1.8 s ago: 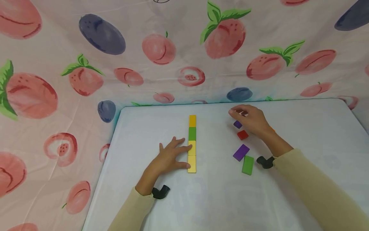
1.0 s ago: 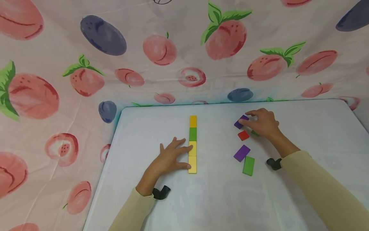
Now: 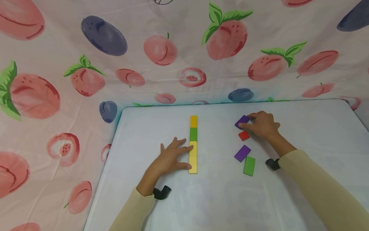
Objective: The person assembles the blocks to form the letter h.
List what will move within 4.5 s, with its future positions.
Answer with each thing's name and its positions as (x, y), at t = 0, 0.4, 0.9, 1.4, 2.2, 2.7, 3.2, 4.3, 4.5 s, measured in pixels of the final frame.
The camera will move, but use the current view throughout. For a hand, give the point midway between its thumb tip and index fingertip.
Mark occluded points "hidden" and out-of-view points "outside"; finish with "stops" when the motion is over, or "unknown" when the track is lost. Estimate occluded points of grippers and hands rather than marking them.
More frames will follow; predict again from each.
purple rectangular block: (242, 122) (241, 122) (240, 122) (239, 122) (234, 130) (231, 139) (230, 147) (228, 159) (228, 160)
right hand: (245, 121) (244, 121) (242, 120) (240, 119) (234, 127) (231, 135) (230, 143) (230, 155) (230, 156)

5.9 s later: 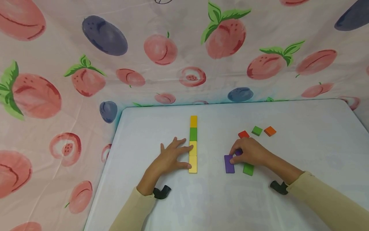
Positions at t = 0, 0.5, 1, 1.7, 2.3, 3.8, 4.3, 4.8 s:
purple rectangular block: (239, 152) (239, 152) (239, 152) (239, 152) (239, 152) (244, 150) (244, 149) (245, 146)

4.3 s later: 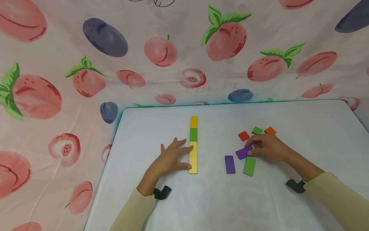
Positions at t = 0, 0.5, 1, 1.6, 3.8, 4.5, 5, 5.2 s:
purple rectangular block: (244, 152) (245, 149) (243, 144) (238, 142) (228, 146) stops
right hand: (247, 151) (248, 150) (246, 147) (238, 139) (230, 143) stops

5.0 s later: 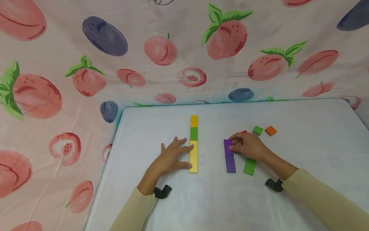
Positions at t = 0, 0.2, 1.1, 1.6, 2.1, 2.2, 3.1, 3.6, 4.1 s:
right hand: (230, 144) (229, 145) (229, 148) (229, 148) (229, 148) (229, 148) (243, 153) (247, 161) (248, 162)

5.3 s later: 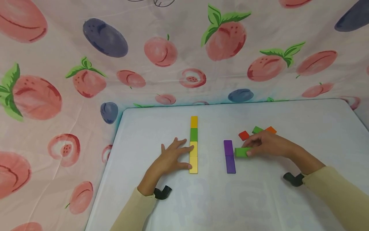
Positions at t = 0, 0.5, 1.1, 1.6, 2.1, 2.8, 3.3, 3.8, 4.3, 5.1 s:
green rectangular block: (243, 152) (228, 134) (215, 126) (211, 129) (207, 130) (207, 130) stops
right hand: (245, 151) (230, 133) (217, 125) (212, 126) stops

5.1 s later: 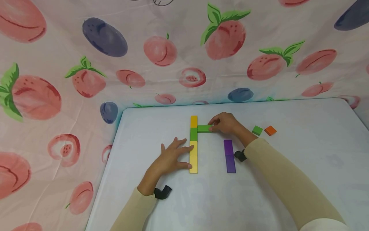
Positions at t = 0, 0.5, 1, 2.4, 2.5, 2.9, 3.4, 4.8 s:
small red square block: (242, 137) (242, 137) (242, 137) (243, 135) (244, 135) (244, 135) (242, 133) (222, 126)
right hand: (210, 127) (210, 127) (212, 124) (244, 134) (244, 134) (245, 135) (244, 133) (223, 124)

